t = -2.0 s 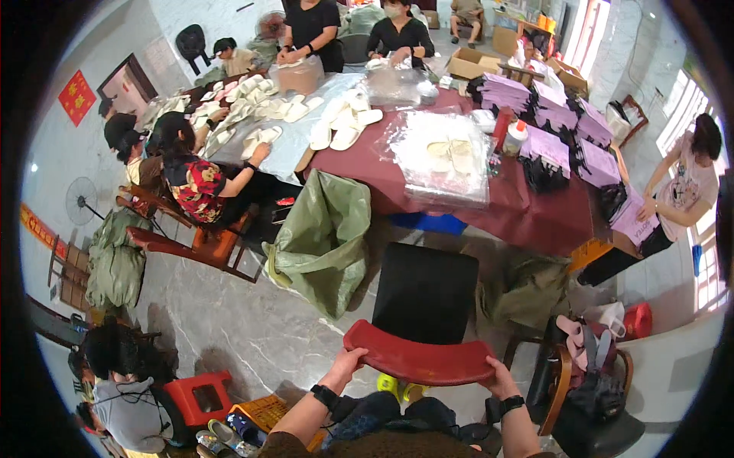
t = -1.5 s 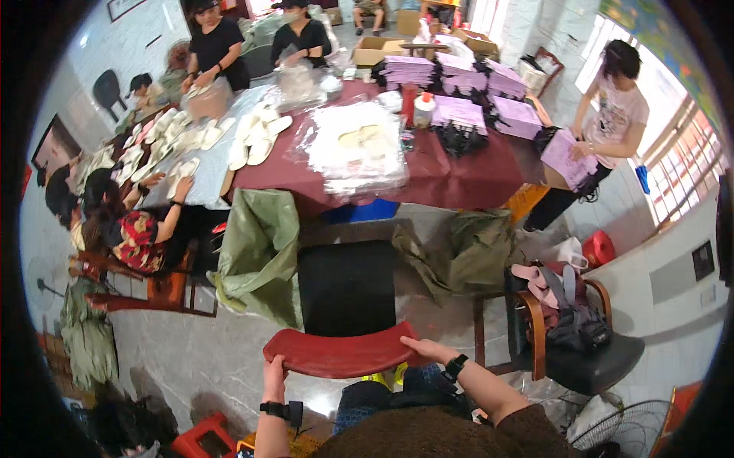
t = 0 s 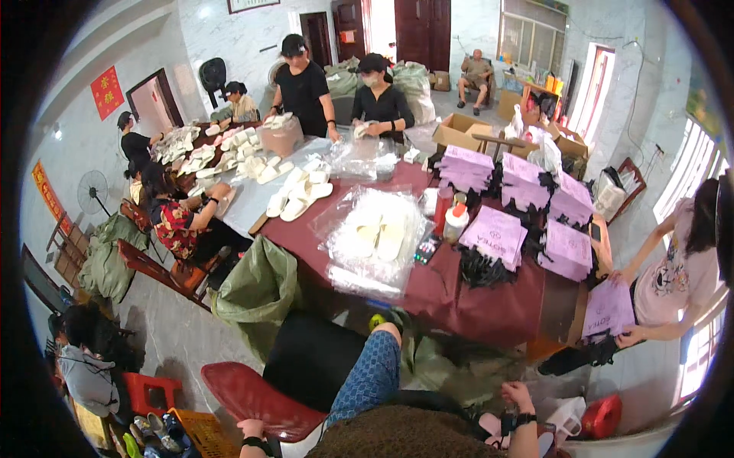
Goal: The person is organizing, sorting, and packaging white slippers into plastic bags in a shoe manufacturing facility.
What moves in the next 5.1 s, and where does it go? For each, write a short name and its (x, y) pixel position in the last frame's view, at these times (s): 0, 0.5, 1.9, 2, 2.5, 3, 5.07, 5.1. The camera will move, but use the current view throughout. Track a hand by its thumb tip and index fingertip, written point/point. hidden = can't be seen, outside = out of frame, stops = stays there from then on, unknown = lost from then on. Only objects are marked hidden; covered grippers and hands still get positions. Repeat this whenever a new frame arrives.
red-backed chair with black seat: (296, 376) (316, 339) hidden hidden hidden hidden hidden hidden
left hand: (260, 420)/(242, 424) (325, 314)/(311, 299) (318, 263)/(315, 252) (318, 262)/(313, 252) (320, 265)/(311, 252) (324, 265)/(317, 249) (318, 305)/(316, 312) (319, 303)/(318, 310)
right hand: (503, 386)/(503, 390) (479, 347)/(478, 353) (369, 324)/(371, 328) (365, 323)/(367, 326) (362, 314)/(363, 315) (367, 310)/(368, 308) (396, 357)/(393, 361) (396, 357)/(393, 361)

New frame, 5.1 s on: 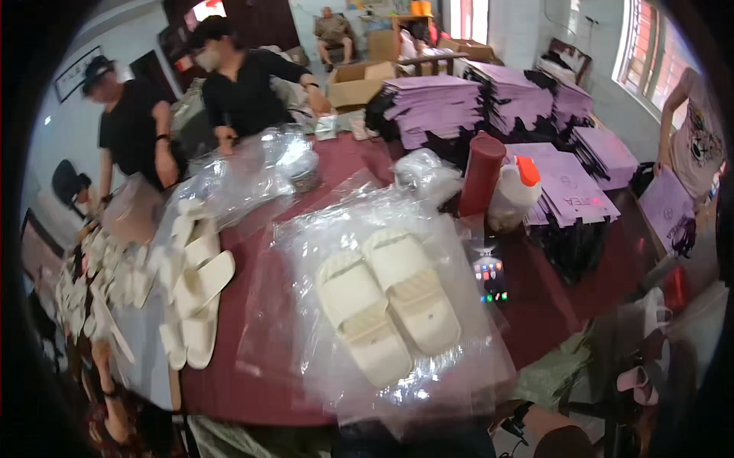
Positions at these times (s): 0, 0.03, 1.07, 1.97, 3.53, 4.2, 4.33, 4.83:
pair of white slippers: (388, 303) (388, 303) (388, 303) (388, 303) (460, 287) (401, 328) (406, 326) (470, 337)
left hand: (332, 430)/(335, 434) (331, 426)/(334, 431) (337, 425)/(334, 422) (368, 387)/(357, 361) (379, 404)/(376, 361) (353, 415)/(351, 392) (352, 404)/(353, 383) (371, 385)/(364, 350)
right hand: (483, 416)/(477, 418) (482, 416)/(476, 418) (473, 396)/(474, 381) (410, 359)/(412, 338) (470, 279)/(458, 273) (420, 315)/(419, 314) (425, 313)/(423, 313) (488, 328)/(480, 311)

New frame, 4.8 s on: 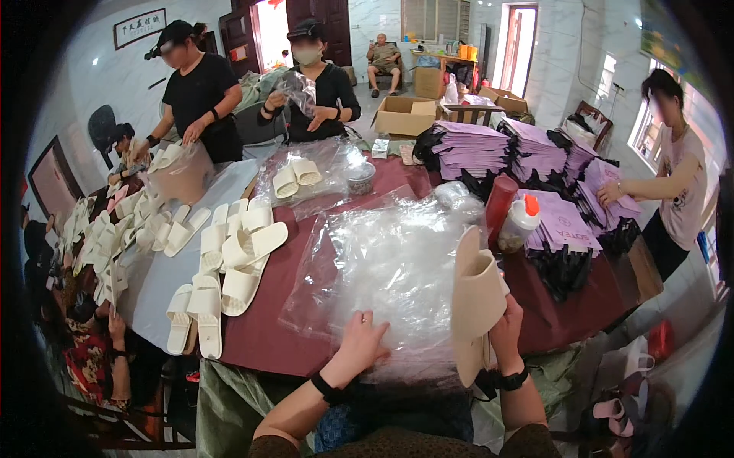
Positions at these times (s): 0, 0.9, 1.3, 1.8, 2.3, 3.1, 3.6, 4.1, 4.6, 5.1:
pair of white slippers: (477, 303) (435, 365) (445, 355) (473, 347) (435, 364) (435, 336) (415, 297) (420, 303) (423, 314) (423, 317)
clear plastic bag: (396, 292) (416, 280) (414, 281) (410, 283) (414, 289) (422, 297) (409, 288) (413, 289) (416, 293) (414, 297)
left hand: (387, 352)/(388, 321) (403, 314)/(409, 306) (403, 322)/(407, 309) (402, 316)/(407, 301) (403, 324)/(407, 308) (442, 342)/(453, 322) (444, 351)/(461, 328) (386, 339)/(373, 310) (392, 348)/(376, 322) (374, 356)/(374, 332)
right hand: (490, 298)/(485, 287) (452, 378)/(457, 367) (459, 360)/(465, 352) (484, 356)/(488, 346) (449, 374)/(452, 363) (450, 335)/(459, 331) (436, 311)/(440, 305) (419, 331)/(424, 311) (418, 376)/(419, 356) (446, 380)/(455, 343)

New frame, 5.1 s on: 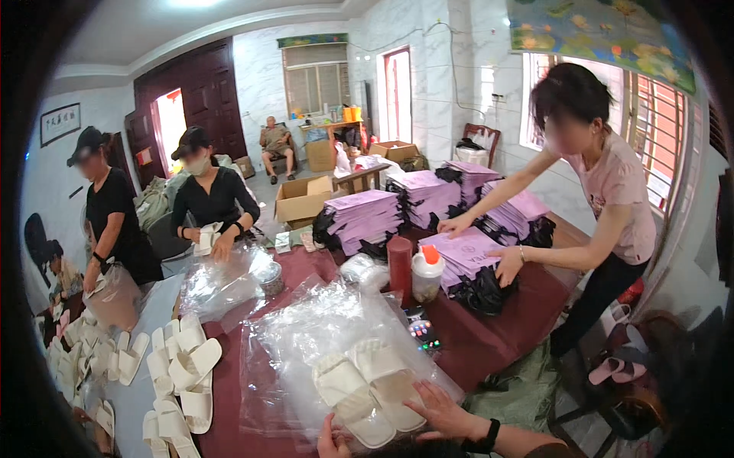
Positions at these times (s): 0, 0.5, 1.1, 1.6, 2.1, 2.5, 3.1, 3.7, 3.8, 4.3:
pair of white slippers: (369, 389) (364, 393) (367, 386) (367, 386) (359, 388) (356, 398) (350, 385) (350, 382) stops
clear plastic bag: (358, 372) (357, 369) (359, 365) (360, 368) (353, 376) (352, 385) stops
left hand: (342, 435)/(331, 416) (374, 440)/(341, 415) (386, 442)/(346, 412) (364, 434)/(329, 410) (354, 436)/(333, 418) (353, 431)/(333, 420) (330, 436)/(322, 426) (355, 432)/(333, 415) (352, 425)/(328, 411) (338, 425)/(329, 410)
right hand: (416, 434)/(406, 401) (405, 428)/(395, 383) (407, 430)/(399, 376) (398, 417)/(404, 370) (405, 390)/(402, 371) (396, 444)/(392, 385) (392, 420)/(396, 385) (395, 411)/(399, 395) (393, 410)/(399, 394) (391, 401)/(391, 379)

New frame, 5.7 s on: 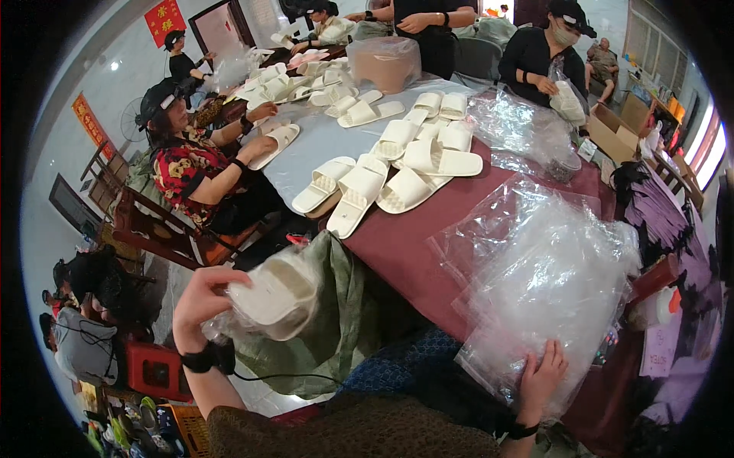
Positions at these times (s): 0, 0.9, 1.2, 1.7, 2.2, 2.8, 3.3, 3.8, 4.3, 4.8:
pair of white slippers: (344, 191) (356, 189) (355, 184) (363, 187) (336, 168) (562, 306) (557, 311) (542, 299) (564, 379) (571, 407)
left hand: (237, 301)/(249, 283) (339, 204)/(328, 186) (348, 180)/(343, 176) (349, 173)/(350, 170) (329, 155)/(328, 144) (569, 288)/(573, 262) (508, 322)/(518, 294) (491, 338)/(498, 303) (502, 339)/(511, 305) (507, 349)/(526, 312)
right hand: (534, 356)/(553, 343) (531, 358)/(553, 345) (529, 358)/(551, 346) (526, 357)/(547, 346) (529, 358)/(550, 346) (536, 355)/(553, 342) (561, 357)/(571, 348) (549, 292)/(551, 303) (581, 385)/(581, 379) (579, 416)/(589, 403)

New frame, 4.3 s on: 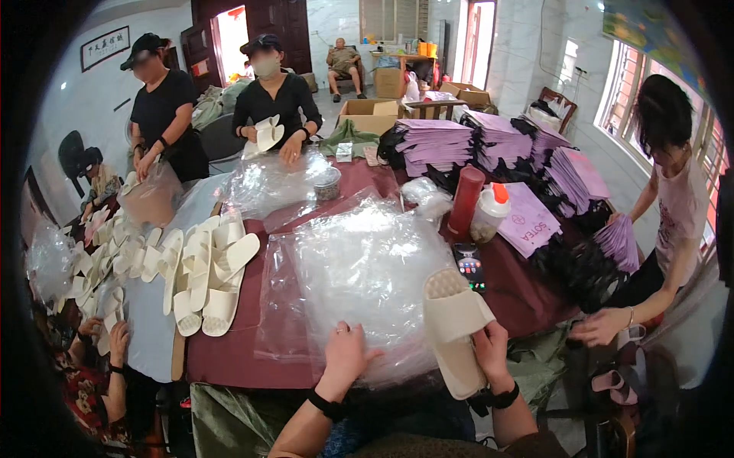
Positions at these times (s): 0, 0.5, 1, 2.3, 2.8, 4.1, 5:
pair of white slippers: (456, 332) (485, 342) (461, 354) (416, 339) (387, 279) (380, 295) (374, 314)
clear plastic bag: (373, 292) (379, 291) (381, 290) (401, 298) (393, 294) (395, 293) (392, 299)
left hand: (380, 353)/(361, 326) (391, 356)/(377, 321) (391, 352)/(385, 322) (407, 355)/(427, 324) (403, 374)/(418, 337) (347, 349)/(327, 324) (357, 334)/(345, 310)
right hand: (475, 322)/(472, 318) (499, 340)/(497, 325) (478, 354)/(479, 344) (420, 354)/(428, 352) (379, 291)/(393, 284) (421, 317)/(450, 287) (417, 306)/(411, 297)

